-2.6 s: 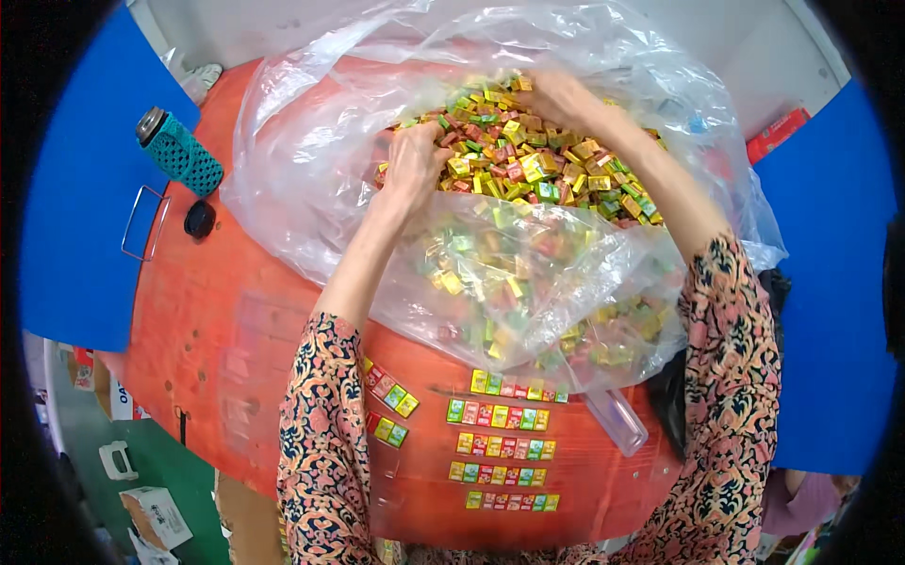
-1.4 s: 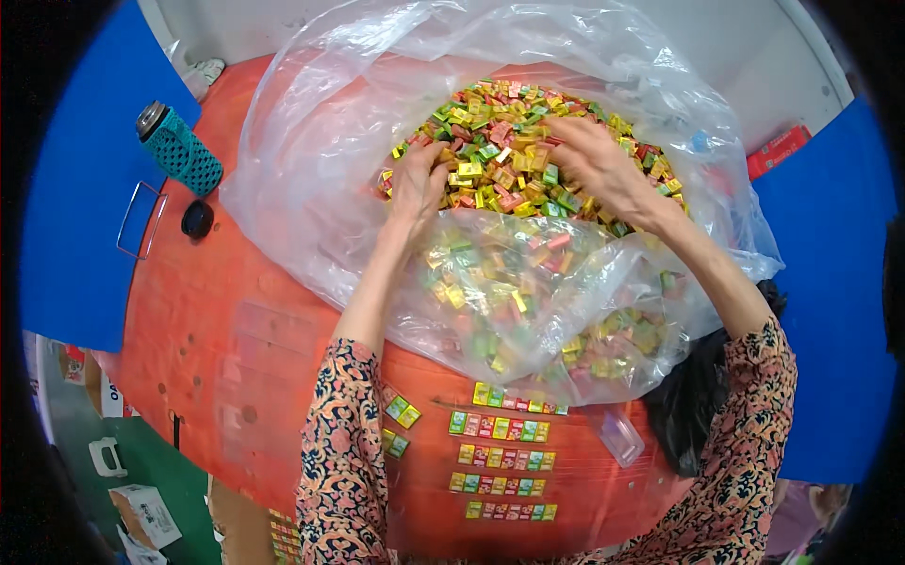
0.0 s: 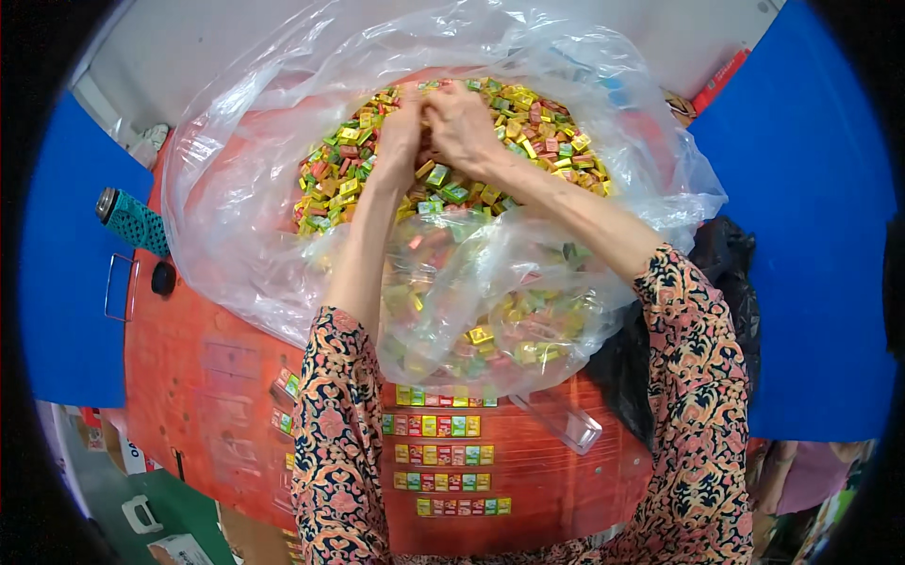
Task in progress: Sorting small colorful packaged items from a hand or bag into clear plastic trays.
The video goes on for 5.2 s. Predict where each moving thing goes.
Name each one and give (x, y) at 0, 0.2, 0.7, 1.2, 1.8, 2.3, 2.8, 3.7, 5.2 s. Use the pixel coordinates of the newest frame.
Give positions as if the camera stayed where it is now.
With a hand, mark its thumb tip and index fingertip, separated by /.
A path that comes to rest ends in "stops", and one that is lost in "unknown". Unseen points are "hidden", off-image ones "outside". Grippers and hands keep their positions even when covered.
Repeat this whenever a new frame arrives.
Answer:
handful of wrapped candies: hidden (380, 104) (354, 154) (306, 248) (324, 548) (333, 552) (335, 543) (330, 537) (329, 537)
red wrapped candy: hidden hidden hidden hidden hidden (306, 489) (310, 476) (308, 468) (293, 509)
left hand: (410, 86)/(439, 108) (362, 90)/(400, 89) (326, 130)/(361, 122) (269, 216)/(307, 194) (288, 536)/(303, 521) (304, 542)/(313, 529) (307, 531)/(317, 520) (301, 526)/(311, 513) (302, 524)/(310, 514)
right hand: (430, 109)/(426, 105) (381, 116)/(379, 99) (467, 91)/(460, 89) (469, 106)/(477, 98) (312, 412)/(314, 398) (315, 466)/(320, 459) (318, 455)/(314, 445) (322, 442)/(322, 435) (329, 542)/(321, 535)

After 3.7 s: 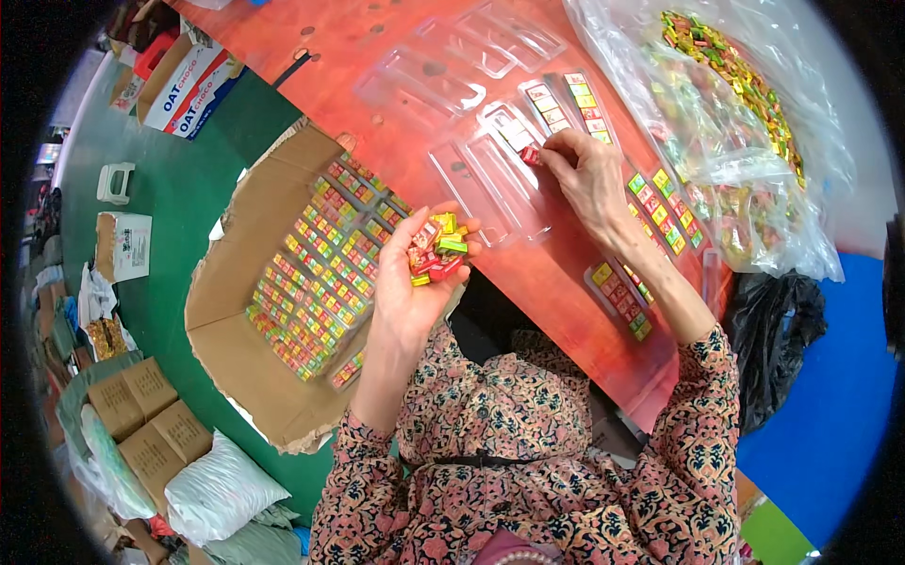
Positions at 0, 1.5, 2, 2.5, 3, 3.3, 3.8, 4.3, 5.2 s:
green wrapped candy: hidden hidden (535, 125) (499, 126) stops
right hand: (547, 152)/(549, 148) (466, 242)/(467, 226) (544, 125)/(547, 126) (500, 118)/(497, 112) (507, 117)/(504, 111) (489, 175)/(486, 166) (459, 248)/(461, 224) (493, 216)/(492, 198) (532, 143)/(527, 133)

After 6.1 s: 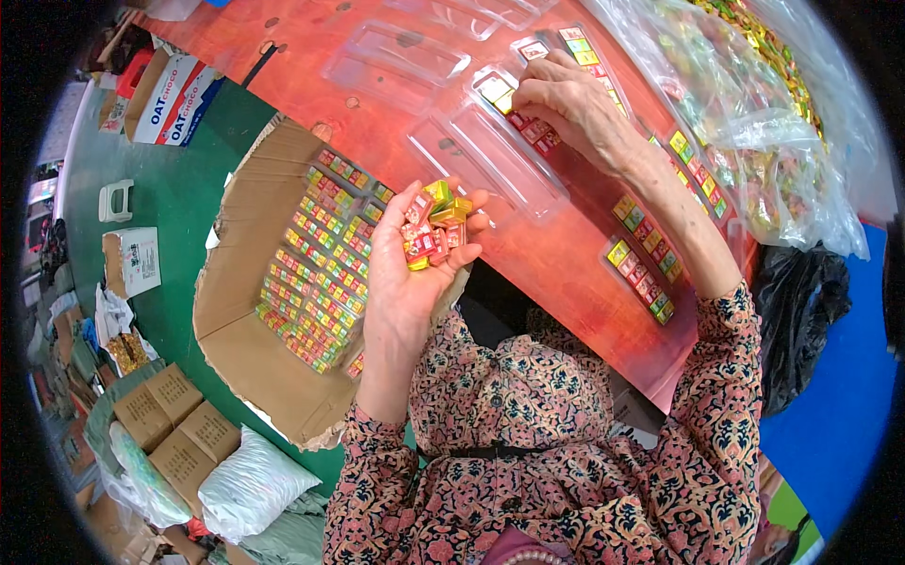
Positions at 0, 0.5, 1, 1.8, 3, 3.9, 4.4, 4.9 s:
yellow wrapped candy: hidden hidden (458, 208) (553, 155) stops
green wrapped candy: hidden hidden hidden hidden (453, 200) (572, 165) (567, 160) (567, 159)
right hand: (524, 109)/(524, 102) (529, 91)/(527, 78) (481, 214)/(473, 191) (566, 146)/(572, 141) (459, 219)/(465, 191) (586, 173)/(585, 150) (581, 172)/(583, 152) (588, 158)/(584, 143)

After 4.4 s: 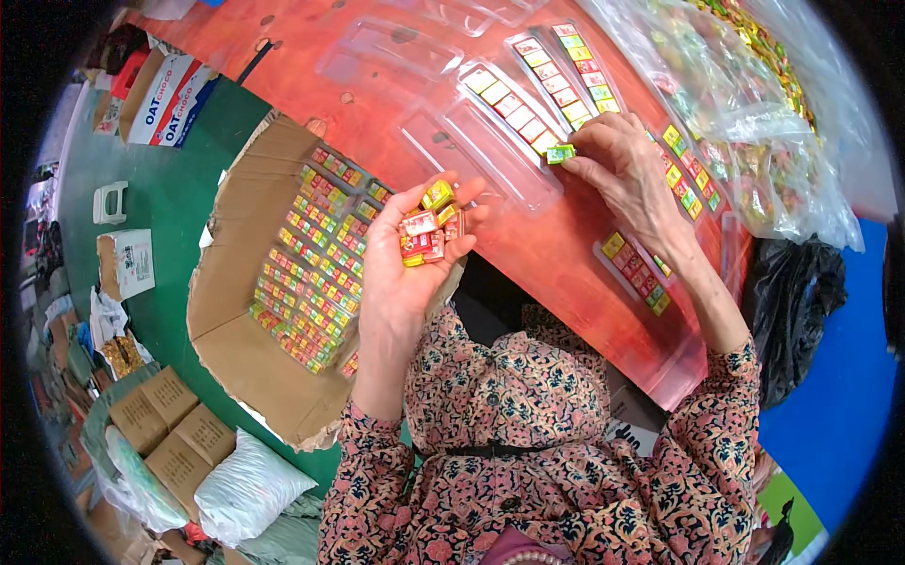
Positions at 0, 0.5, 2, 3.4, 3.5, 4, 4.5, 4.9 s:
handful of wrapped candies: (430, 225) (430, 224) (425, 224) (397, 249) (396, 251) (407, 251) (416, 247) (417, 248)
left hand: (412, 187)/(451, 174) (413, 186)/(450, 175) (411, 186)/(449, 175) (378, 217)/(403, 203) (380, 215)/(402, 204) (393, 215)/(411, 211) (406, 211)/(421, 205) (408, 212)/(424, 204)
right hand: (575, 165)/(576, 145) (581, 151)/(577, 137) (596, 151)/(593, 143) (548, 121)/(548, 107) (550, 114)/(550, 100) (586, 116)/(583, 103) (561, 133)/(561, 125) (548, 127)/(548, 118)

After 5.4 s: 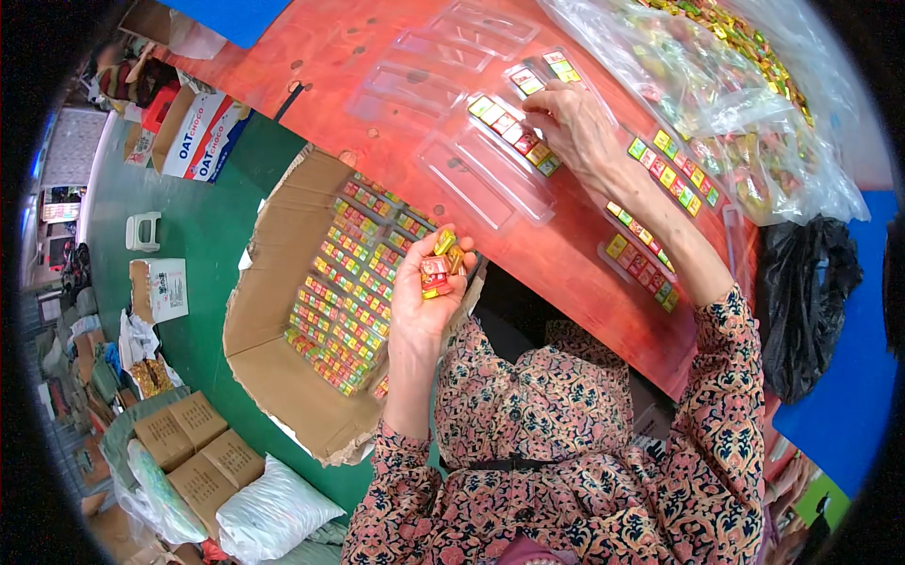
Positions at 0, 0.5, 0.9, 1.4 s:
right hand: (532, 115)/(531, 107) (559, 145)/(562, 139) (562, 154)/(562, 151) (544, 131)/(536, 125)

